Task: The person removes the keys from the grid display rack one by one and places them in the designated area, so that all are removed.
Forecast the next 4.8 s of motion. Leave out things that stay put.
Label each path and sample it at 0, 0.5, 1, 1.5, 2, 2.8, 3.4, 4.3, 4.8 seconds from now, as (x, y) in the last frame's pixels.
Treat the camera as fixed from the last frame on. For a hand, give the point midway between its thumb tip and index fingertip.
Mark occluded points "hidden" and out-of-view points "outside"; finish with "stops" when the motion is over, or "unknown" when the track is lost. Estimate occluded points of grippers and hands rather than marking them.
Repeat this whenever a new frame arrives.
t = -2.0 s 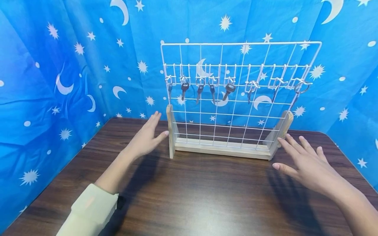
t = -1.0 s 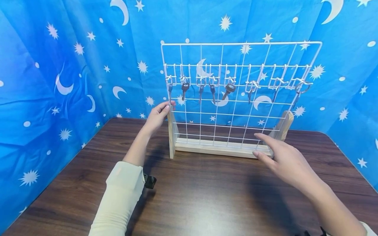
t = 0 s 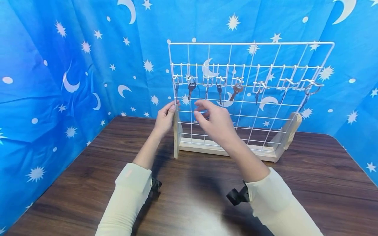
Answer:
silver key with ring: (177, 89) (177, 89) (172, 88) (170, 90) (170, 92) (184, 124) (187, 135) (186, 156) (186, 164)
right hand: (196, 108) (177, 90) (175, 85) (176, 84) (176, 89) (186, 118) (191, 132) (192, 154) (191, 162)

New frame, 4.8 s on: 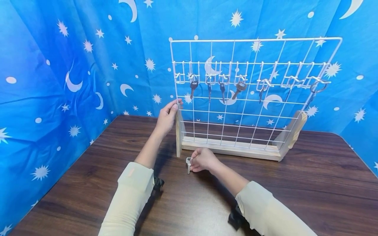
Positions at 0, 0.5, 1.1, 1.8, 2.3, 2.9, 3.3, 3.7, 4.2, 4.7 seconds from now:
right hand: (193, 161) (196, 166) (197, 168) (198, 161) (193, 128) (194, 96) (194, 89) (193, 88) (190, 91) (190, 91)

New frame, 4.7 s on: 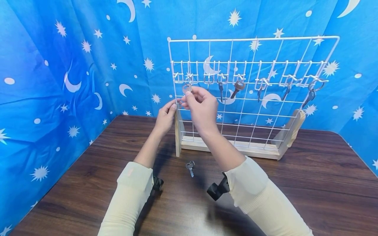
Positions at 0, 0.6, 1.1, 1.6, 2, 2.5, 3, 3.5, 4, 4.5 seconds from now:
silver key with ring: (187, 90) (190, 88) (196, 94) (203, 108) (205, 120) (209, 133) (207, 145) (206, 151) (202, 161) (201, 166)
right hand: (189, 90) (192, 88) (197, 93) (204, 106) (207, 119) (210, 133) (210, 145) (208, 151) (205, 161) (205, 165)

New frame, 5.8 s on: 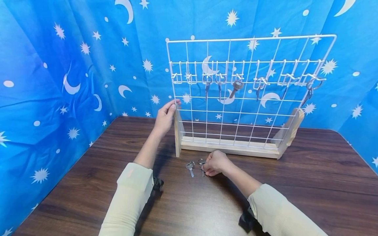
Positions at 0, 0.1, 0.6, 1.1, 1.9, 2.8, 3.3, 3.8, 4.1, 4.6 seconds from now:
right hand: (207, 167) (207, 167) (207, 164) (207, 138) (207, 91) (206, 85) (206, 84) (205, 88) (204, 88) (207, 93)

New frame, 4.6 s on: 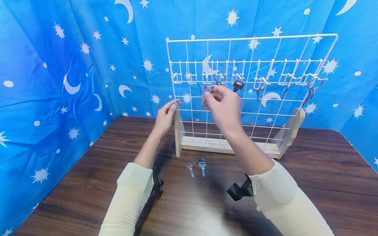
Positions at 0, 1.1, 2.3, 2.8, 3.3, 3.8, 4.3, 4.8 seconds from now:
silver key with ring: (206, 92) (215, 121) (218, 142) (215, 151) (212, 159) (211, 163) stops
right hand: (207, 93) (216, 120) (221, 143) (217, 151) (214, 160) (213, 164) stops

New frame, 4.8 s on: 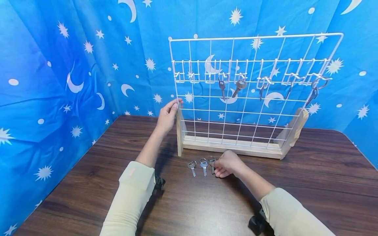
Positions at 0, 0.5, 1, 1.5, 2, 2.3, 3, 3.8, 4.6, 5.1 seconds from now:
right hand: (216, 166) (217, 168) (216, 162) (221, 137) (228, 107) (229, 94) (223, 87) (223, 88) (223, 88) (226, 90)

